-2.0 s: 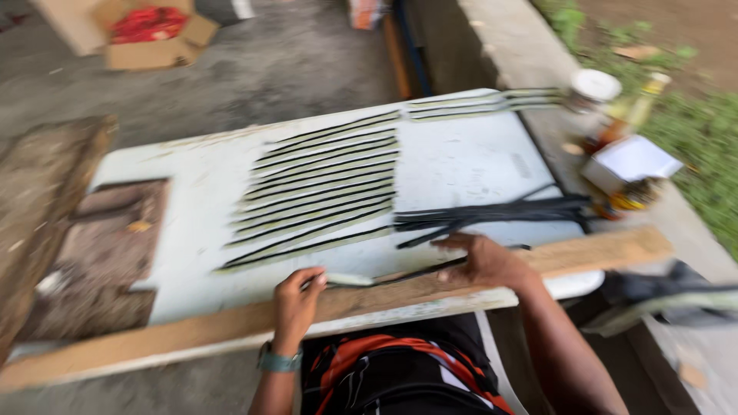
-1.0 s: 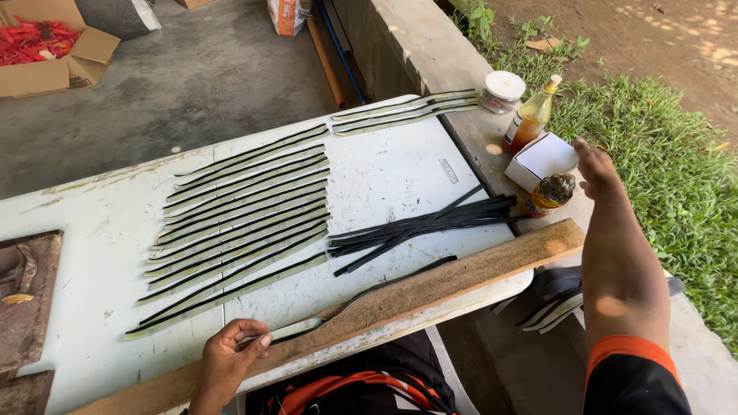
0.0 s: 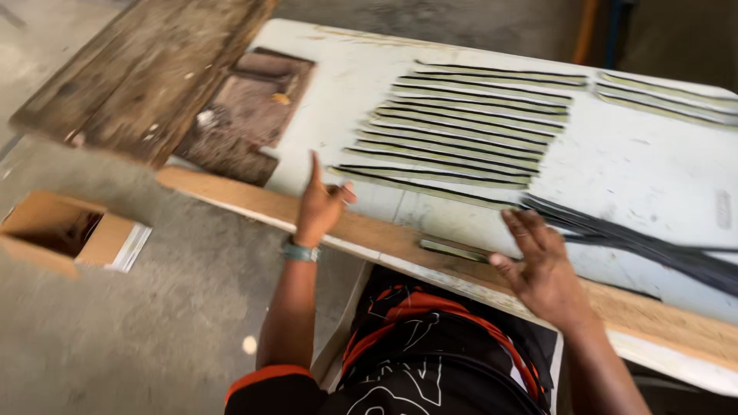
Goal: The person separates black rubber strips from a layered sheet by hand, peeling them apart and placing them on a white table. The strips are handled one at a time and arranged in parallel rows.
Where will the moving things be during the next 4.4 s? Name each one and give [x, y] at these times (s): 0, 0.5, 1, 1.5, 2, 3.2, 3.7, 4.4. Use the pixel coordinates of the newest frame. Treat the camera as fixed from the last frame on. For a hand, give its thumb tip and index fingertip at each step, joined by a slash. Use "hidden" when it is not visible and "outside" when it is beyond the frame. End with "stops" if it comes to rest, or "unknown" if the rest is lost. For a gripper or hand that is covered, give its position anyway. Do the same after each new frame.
thin black rubber strip with pale glued side: [490, 257] [525, 253] [521, 257] [538, 263] [592, 286] [574, 281] [583, 283] [586, 276]
left hand: [350, 184]/[308, 151] [467, 256]/[463, 233] [462, 264]/[460, 260] [477, 247]/[473, 239] [507, 276]/[512, 269] [464, 265]/[473, 261] [461, 263]/[470, 262] [463, 258]/[467, 262]
right hand: [488, 258]/[503, 209] [512, 264]/[516, 234] [544, 275]/[551, 248] [654, 302]/[636, 284] [536, 298]/[533, 272] [524, 300]/[508, 262] [510, 296]/[499, 260] [588, 319]/[570, 268]

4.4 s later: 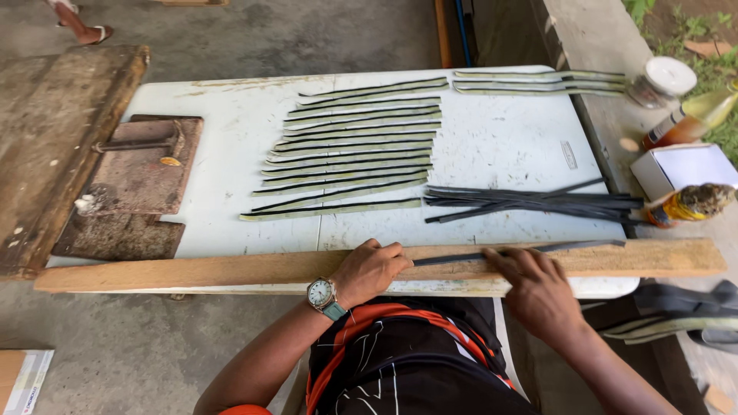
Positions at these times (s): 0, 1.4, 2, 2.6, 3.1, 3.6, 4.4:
thin black rubber strip with pale glued side: [519, 250] [554, 263] [562, 257] [558, 257] [559, 253] [557, 260] [510, 258]
left hand: [402, 265]/[407, 268] [451, 254]/[454, 251] [434, 260]/[442, 253] [427, 260]/[433, 254] [406, 255]/[414, 249] [433, 285]/[432, 254] [385, 268]/[387, 263]
right hand: [517, 287]/[489, 246] [632, 253]/[648, 199] [471, 274]/[464, 247] [462, 279]/[450, 250] [457, 278]/[444, 247] [482, 293]/[467, 253] [434, 292]/[431, 256]

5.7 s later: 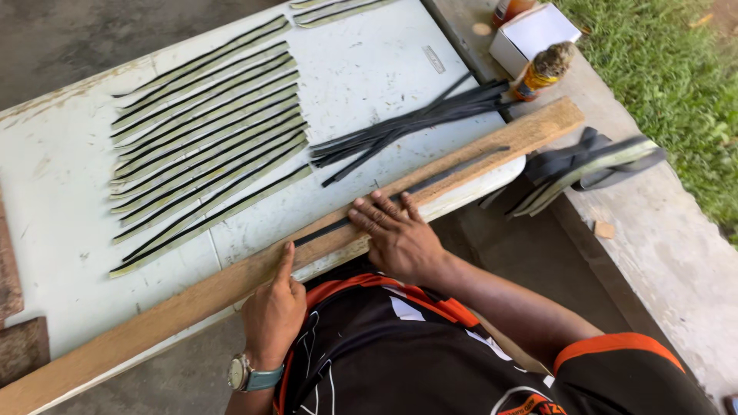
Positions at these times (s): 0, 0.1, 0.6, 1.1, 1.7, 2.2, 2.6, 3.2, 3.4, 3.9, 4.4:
thin black rubber strip with pale glued side: [404, 193] [402, 195] [405, 189] [403, 198] [406, 197] [406, 196] [391, 199] [401, 193] [399, 196] [398, 190] [396, 138]
left hand: [292, 280]/[286, 244] [291, 281]/[284, 244] [286, 283]/[282, 246] [365, 257]/[353, 215] [319, 266]/[299, 232] [328, 266]/[306, 233] [287, 275]/[274, 252] [295, 275]/[279, 252] [295, 260]/[287, 248] [291, 241]/[287, 239] [337, 212]/[327, 190]
right hand: [370, 246]/[352, 211] [393, 234]/[374, 200] [503, 166]/[494, 132] [372, 251]/[358, 214] [378, 242]/[361, 211] [379, 241]/[361, 210] [445, 203]/[432, 169] [470, 195]/[457, 163] [473, 176]/[469, 164] [497, 148]/[498, 145] [457, 103]/[451, 96]

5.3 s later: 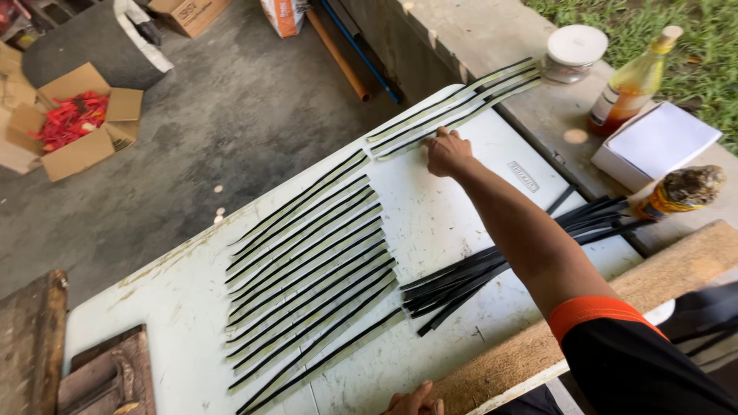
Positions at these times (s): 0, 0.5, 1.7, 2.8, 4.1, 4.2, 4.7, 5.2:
thin black rubber strip with pale glued side: [459, 120] [507, 182] outside outside outside outside outside outside
left hand: [444, 390]/[427, 365] [445, 386]/[434, 364] outside/[519, 402] outside [537, 352]/[530, 328] [540, 352]/[536, 332] [532, 350]/[541, 340] [531, 352]/[537, 337]
right hand: [441, 155]/[422, 141] [454, 189]/[443, 177] outside/[520, 400] [558, 345]/[549, 330] [559, 337]/[546, 322] [558, 338]/[550, 329] [565, 344]/[559, 335] [604, 341]/[572, 329]

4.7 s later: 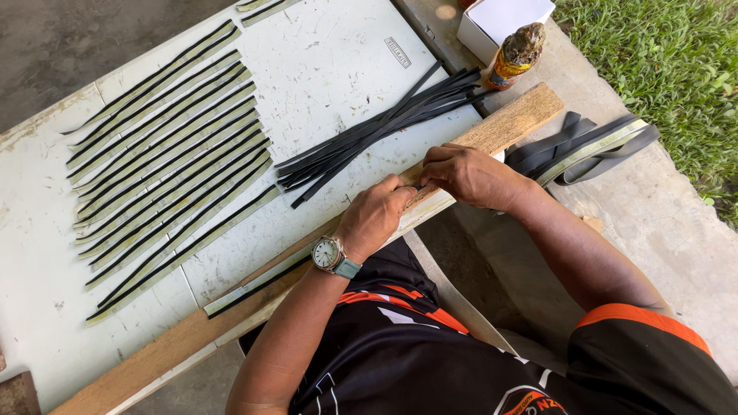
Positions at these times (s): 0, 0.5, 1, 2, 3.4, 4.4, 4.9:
thin black rubber strip with pale glued side: [308, 257] [310, 258] [299, 264] [298, 269] [340, 241] [432, 186] [423, 202]
left hand: [403, 197]/[412, 190] [404, 202]/[411, 190] [387, 216]/[394, 203] [365, 232]/[373, 220] [352, 248]/[355, 235] [419, 201]/[424, 193] [389, 229]/[390, 206]
right hand: [426, 185]/[424, 181] [454, 177]/[431, 169] [448, 216]/[415, 186] [418, 234]/[392, 203] [411, 239]/[379, 213] [518, 133]/[500, 125] [441, 216]/[436, 178]

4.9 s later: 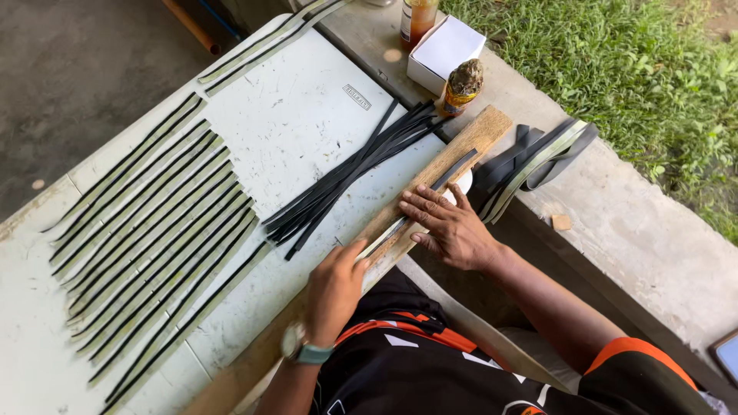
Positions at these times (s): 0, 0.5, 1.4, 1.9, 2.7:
thin black rubber strip with pale glued side: [394, 228] [388, 229] [386, 245] [381, 247] [389, 244]
left hand: [366, 261]/[364, 238] [300, 308]/[297, 297] [283, 325]/[276, 318] [274, 330]/[279, 319] [274, 314]/[268, 323]
right hand: [413, 238]/[403, 202] [431, 212]/[425, 177] [444, 212]/[438, 182] [446, 209]/[443, 175] [431, 218]/[433, 188]

